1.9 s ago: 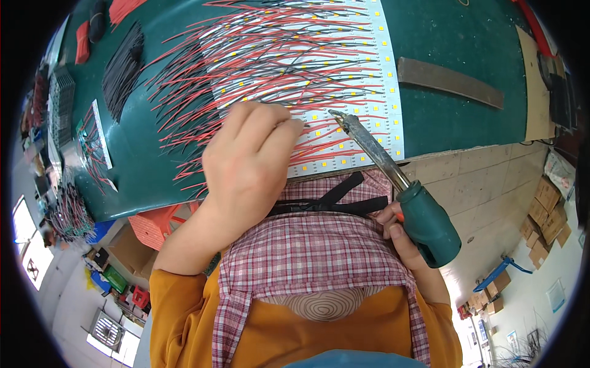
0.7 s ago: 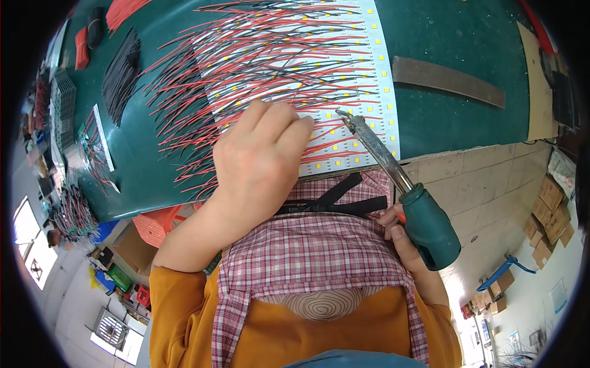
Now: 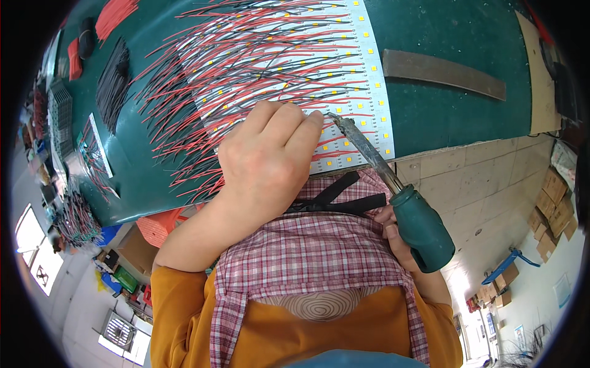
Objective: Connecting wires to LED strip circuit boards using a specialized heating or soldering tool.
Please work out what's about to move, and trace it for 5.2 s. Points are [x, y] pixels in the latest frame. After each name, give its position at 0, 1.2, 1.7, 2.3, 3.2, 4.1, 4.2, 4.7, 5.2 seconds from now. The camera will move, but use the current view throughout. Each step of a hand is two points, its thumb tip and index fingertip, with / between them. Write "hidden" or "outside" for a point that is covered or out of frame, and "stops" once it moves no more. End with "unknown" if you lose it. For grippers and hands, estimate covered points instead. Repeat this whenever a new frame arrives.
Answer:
green soldering gun: [409, 204] [430, 180] [425, 180] [423, 186] [418, 205] [425, 192] [427, 192] [429, 197] [416, 207]
small bunch of black wires: hidden [128, 69] [111, 47] hidden hidden [118, 50] [116, 51] hidden hidden
left hand: [303, 137]/[315, 118] [120, 54]/[120, 42] [113, 51]/[112, 44] [129, 39]/[131, 40] [305, 124]/[323, 104] [96, 49]/[99, 41] [97, 49]/[103, 37] [152, 88]/[160, 53] [321, 134]/[337, 113]
right hand: [378, 225]/[382, 213] [399, 210]/[406, 188] [392, 211]/[397, 188] [386, 217]/[389, 197] [383, 228]/[383, 212] [394, 223]/[395, 204] [394, 223]/[395, 204] [392, 224]/[395, 206] [384, 229]/[384, 218]

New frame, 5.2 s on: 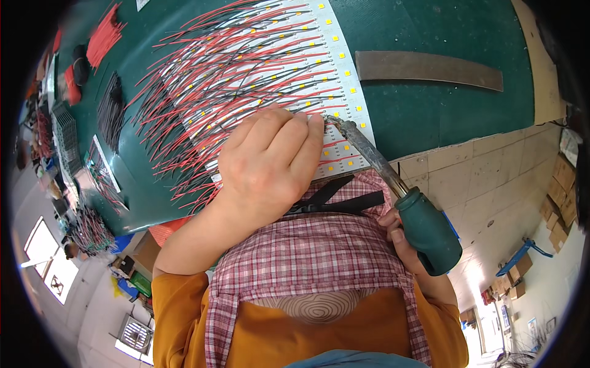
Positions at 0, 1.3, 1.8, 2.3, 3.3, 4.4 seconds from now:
green soldering gun: [414, 205] [423, 204] [412, 208] [434, 199] [293, 85] [405, 182]
left hand: [304, 140]/[316, 118] [316, 142]/[330, 120] [320, 140]/[331, 119] [324, 136]/[325, 127] [271, 192]/[274, 181] [251, 171]/[253, 160]
right hand: [381, 228]/[380, 218] [388, 225]/[390, 212] [386, 224]/[390, 212] [399, 226]/[402, 204] [300, 165]/[289, 123] [364, 232]/[364, 185]

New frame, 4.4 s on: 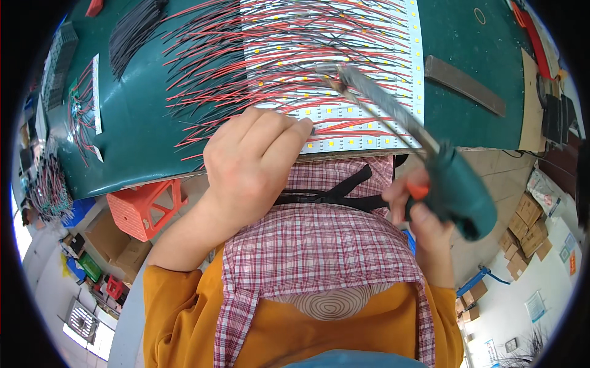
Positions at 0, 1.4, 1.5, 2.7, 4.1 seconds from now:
green soldering gun: [447, 170] [416, 201] [416, 199] [406, 206] [401, 200]
left hand: [290, 138]/[305, 125] [296, 133]/[315, 117] [298, 135]/[316, 116] [311, 129]/[331, 117] [313, 135]/[325, 118]
right hand: [412, 211]/[403, 173] [383, 220]/[384, 211] [383, 220]/[383, 211] [382, 223]/[388, 209] [380, 219]/[381, 210]

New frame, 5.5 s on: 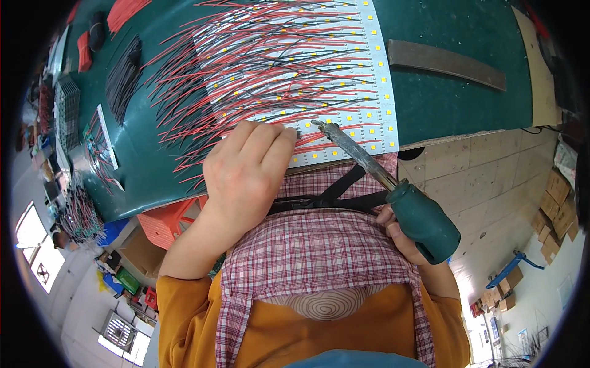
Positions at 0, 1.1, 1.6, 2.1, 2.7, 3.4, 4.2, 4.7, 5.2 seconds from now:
green soldering gun: [407, 199] [407, 205] [423, 205] [416, 208] [420, 207] [423, 211] [433, 209] [429, 212] [424, 209]
left hand: [279, 153]/[286, 130] [295, 148]/[307, 129] [295, 145]/[307, 123] [307, 140]/[325, 124] [313, 144]/[323, 125] [329, 137]/[342, 119] [330, 134]/[344, 117] [342, 131]/[365, 120] [347, 138]/[363, 119]
right hand: [382, 221]/[384, 207] [388, 223]/[388, 211] [388, 231]/[390, 220] [391, 228]/[396, 214] [390, 229]/[393, 210] [389, 231]/[393, 221] [400, 232]/[399, 221] [395, 231]/[395, 221] [401, 227]/[406, 212]

